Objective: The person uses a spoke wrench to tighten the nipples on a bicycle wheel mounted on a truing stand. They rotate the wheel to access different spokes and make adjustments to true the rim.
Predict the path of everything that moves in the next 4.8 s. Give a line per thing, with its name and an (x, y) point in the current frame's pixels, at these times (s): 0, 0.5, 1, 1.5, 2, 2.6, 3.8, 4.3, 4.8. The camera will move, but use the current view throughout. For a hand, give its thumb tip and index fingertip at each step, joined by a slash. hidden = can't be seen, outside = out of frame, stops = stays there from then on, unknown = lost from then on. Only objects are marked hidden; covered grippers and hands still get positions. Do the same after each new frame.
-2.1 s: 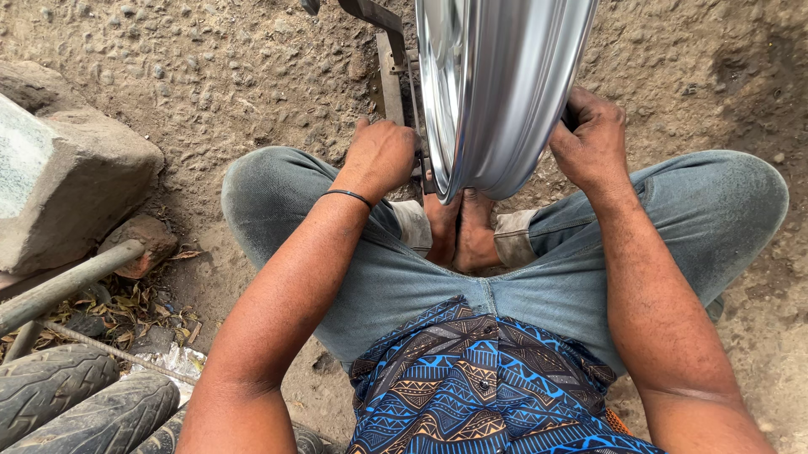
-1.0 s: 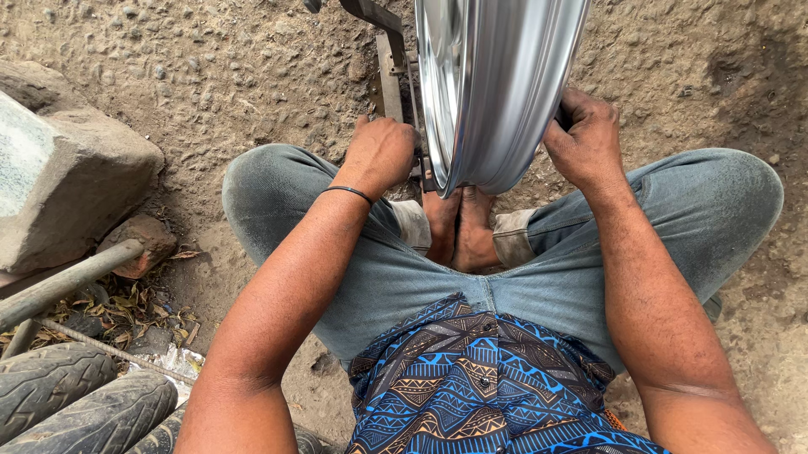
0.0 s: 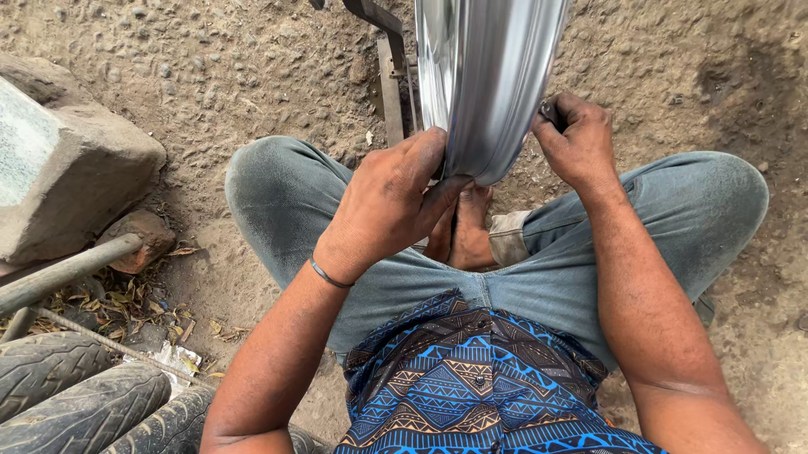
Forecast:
chrome spoked wheel: (486, 73) (488, 71) (483, 70) (500, 76) (499, 75) (499, 76) (486, 74) (486, 73) (518, 36)
small dark spoke wrench: (548, 112) (548, 112) (548, 111) (549, 113) (548, 113) (547, 110) (544, 111) (541, 114) (530, 122)
left hand: (466, 181)/(441, 162) (467, 184)/(447, 168) (462, 185)/(456, 163) (486, 80)/outside (496, 106)/(460, 16) (498, 111)/(464, 32) (472, 185)/(446, 165) (476, 165)/(456, 159) (435, 93)/(430, 79)
right hand: (538, 116)/(550, 130) (537, 117)/(547, 127) (531, 119)/(548, 127) (533, 117)/(550, 127) (533, 118)/(546, 127) (535, 117)/(544, 123) (528, 119)/(548, 128) (527, 122)/(541, 127) (518, 145)/(516, 135)

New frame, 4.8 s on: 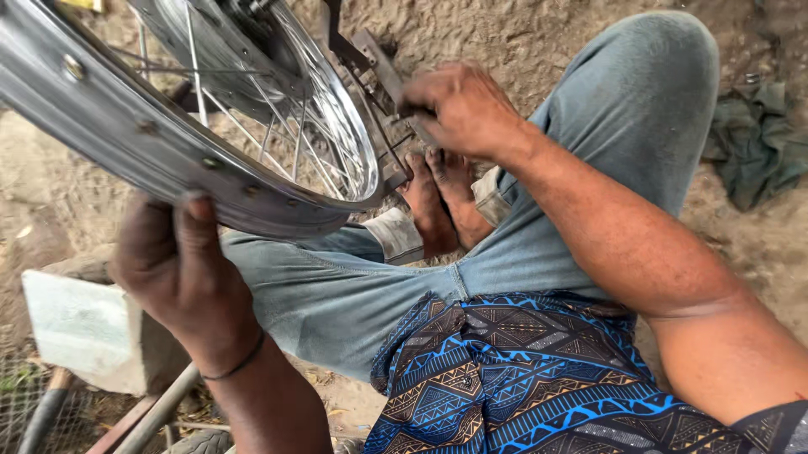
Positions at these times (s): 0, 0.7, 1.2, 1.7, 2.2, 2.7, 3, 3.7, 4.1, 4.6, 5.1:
chrome spoked wheel: (215, 101) (202, 83) (142, 113) (80, 132) outside outside outside outside outside outside outside
small dark spoke wrench: (393, 99) (341, 151) (314, 124) (326, 154) (337, 164) (311, 141) (328, 116) (339, 118) (299, 121) (283, 126) (330, 96)
left hand: (187, 193)/(189, 176) (307, 177)/(307, 177) (276, 173)/(287, 167) (264, 178)/(270, 172) (243, 193)/(252, 180) (247, 196)/(244, 176) (253, 199)/(245, 183) (243, 192)/(257, 190) (256, 194)/(268, 191) (257, 186)/(272, 184) (254, 194)/(207, 173)
right hand: (413, 117)/(405, 110) (346, 155)/(336, 143) (309, 133)/(302, 123) (319, 169)/(316, 155) (318, 185)/(294, 175) (307, 160)/(297, 151) (328, 138)/(310, 122) (324, 142)/(342, 128) (326, 139)/(311, 116) (300, 145)/(293, 112) (362, 121)/(356, 100)

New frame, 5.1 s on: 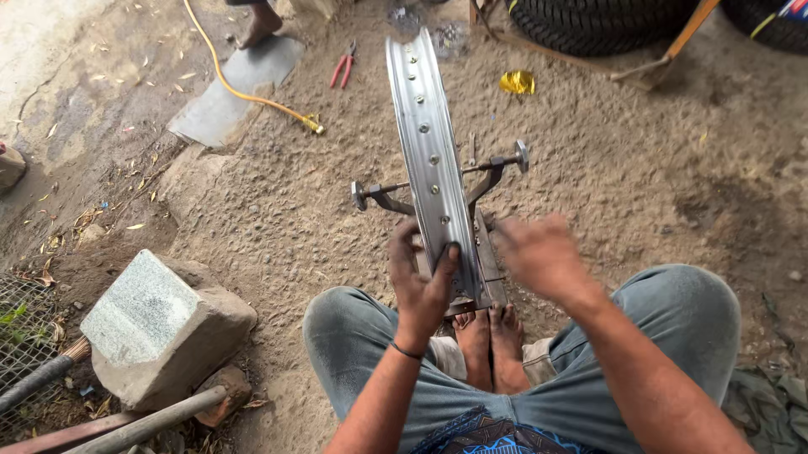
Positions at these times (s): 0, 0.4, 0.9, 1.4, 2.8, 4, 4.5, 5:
chrome spoked wheel: (433, 166) (447, 182) (451, 210) (451, 210) (451, 210) (424, 148) (427, 157) (434, 169)
small dark spoke wrench: (490, 227) (570, 279) (557, 249) (503, 241) (503, 234) (503, 245) (505, 253) (499, 273)
left hand: (456, 245)/(432, 223) (430, 52)/(432, 61) (395, 264)/(399, 241) (411, 280)/(414, 269) (391, 217)/(403, 239) (486, 212)/(390, 158) (488, 204)/(392, 148) (486, 207)/(393, 152)
right hand: (502, 250)/(503, 237) (579, 282)/(574, 277) (572, 253)/(569, 232) (523, 239)/(523, 239) (512, 244)/(521, 240) (514, 254)/(524, 250) (518, 264)/(525, 252) (556, 152)/(565, 163)

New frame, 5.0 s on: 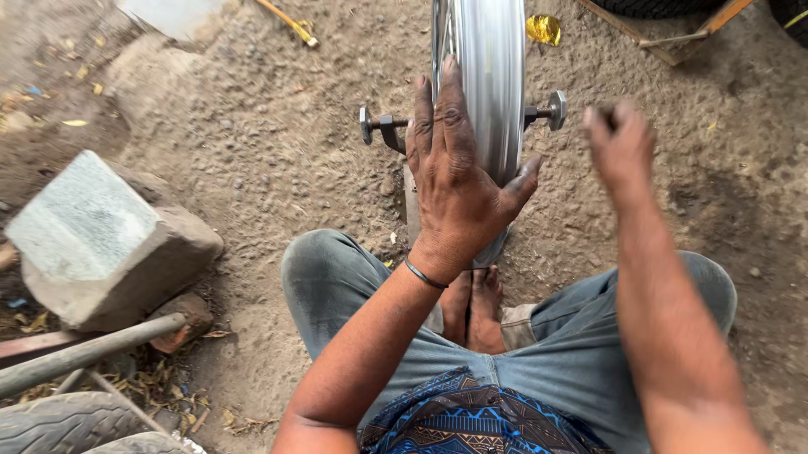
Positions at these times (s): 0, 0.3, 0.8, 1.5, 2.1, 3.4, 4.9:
chrome spoked wheel: (484, 107) (474, 93) (549, 98) (596, 108) (599, 106) (604, 111) (553, 131)
metal truing stand: (410, 183) (410, 183) (513, 231) (524, 214) (521, 224) stops
left hand: (534, 163)/(447, 75) (518, 171)/(435, 89) (529, 207)/(510, 93) (453, 198)/(442, 155) (457, 213)/(436, 159) (460, 212)/(439, 153) (454, 218)/(443, 170)
right hand: (591, 115)/(596, 131) (514, 88)/(526, 102) (590, 172)/(601, 172) (589, 215)/(618, 191) (608, 209)/(617, 199) (611, 220)/(618, 203) (599, 238)/(655, 203)

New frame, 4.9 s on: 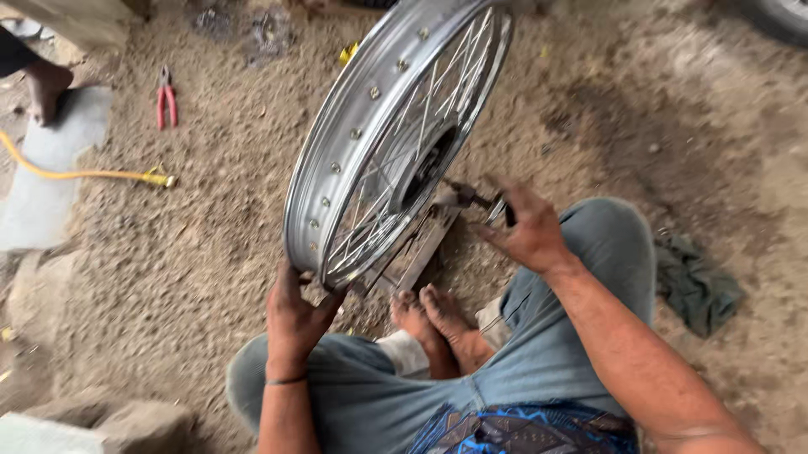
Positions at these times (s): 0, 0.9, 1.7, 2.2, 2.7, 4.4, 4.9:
chrome spoked wheel: (398, 145) (406, 139) (413, 142) (409, 145) (407, 148) (511, 105) (465, 131)
metal truing stand: (425, 237) (425, 237) (425, 237) (425, 237) (425, 237) (401, 218) (218, 308)
left hand: (348, 283)/(311, 249) (355, 279)/(316, 250) (356, 280)/(317, 251) (356, 280)/(317, 252) (357, 282)/(317, 253) (377, 261)/(368, 243) (217, 367)/(194, 345)
right hand: (476, 225)/(494, 173) (482, 220)/(497, 180) (489, 209)/(502, 168) (480, 225)/(498, 180) (483, 218)/(499, 179) (543, 117)/(589, 50) unknown

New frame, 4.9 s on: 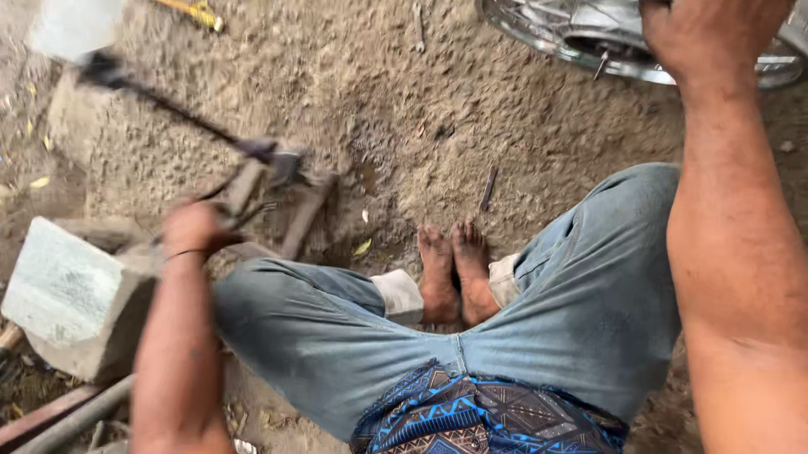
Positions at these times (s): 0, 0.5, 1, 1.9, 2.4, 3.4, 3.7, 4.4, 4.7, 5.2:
chrome spoked wheel: (569, 33) (509, 54) (365, 114) (477, 184) (476, 178) (474, 183) (473, 178) (457, 192) (442, 186) (434, 180)
metal truing stand: (252, 183) (191, 257) (175, 266) stops
left hand: (245, 240)/(225, 214) (146, 241)/(136, 244) (353, 104)/(262, 51) (427, 201)/(432, 193) (413, 193)/(420, 190) (421, 197)/(421, 193) (421, 195)/(424, 190) (423, 203)/(418, 200) (418, 209)/(420, 197) (418, 204)/(419, 190)

